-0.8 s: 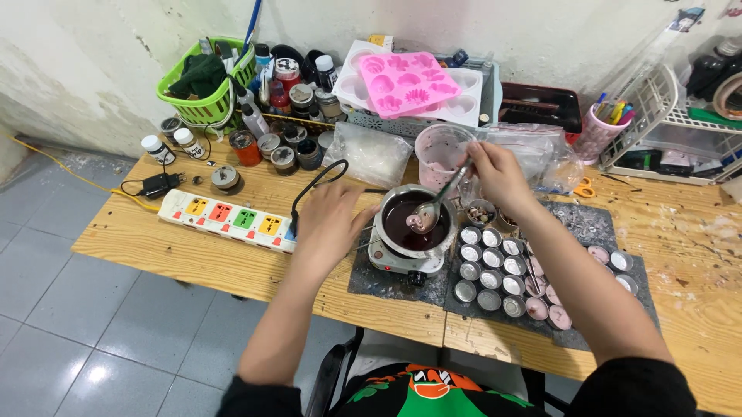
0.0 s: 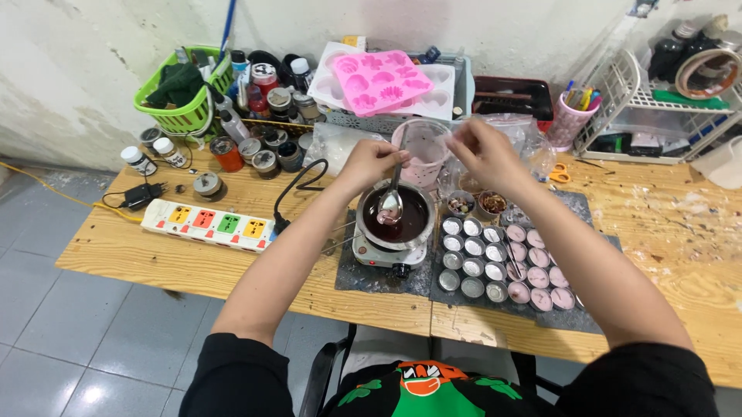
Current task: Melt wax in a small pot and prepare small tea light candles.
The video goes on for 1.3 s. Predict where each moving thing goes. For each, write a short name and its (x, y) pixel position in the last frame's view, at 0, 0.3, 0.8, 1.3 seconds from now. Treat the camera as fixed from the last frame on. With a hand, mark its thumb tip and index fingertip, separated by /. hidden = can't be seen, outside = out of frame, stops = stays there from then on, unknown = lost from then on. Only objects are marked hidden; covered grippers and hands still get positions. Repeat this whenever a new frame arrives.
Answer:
thin metal tweezers: (514, 261) (502, 245) (480, 216) (426, 222)
right hand: (449, 143)/(458, 142) (499, 249)/(518, 245) (484, 228)/(483, 216) (435, 229)/(435, 220)

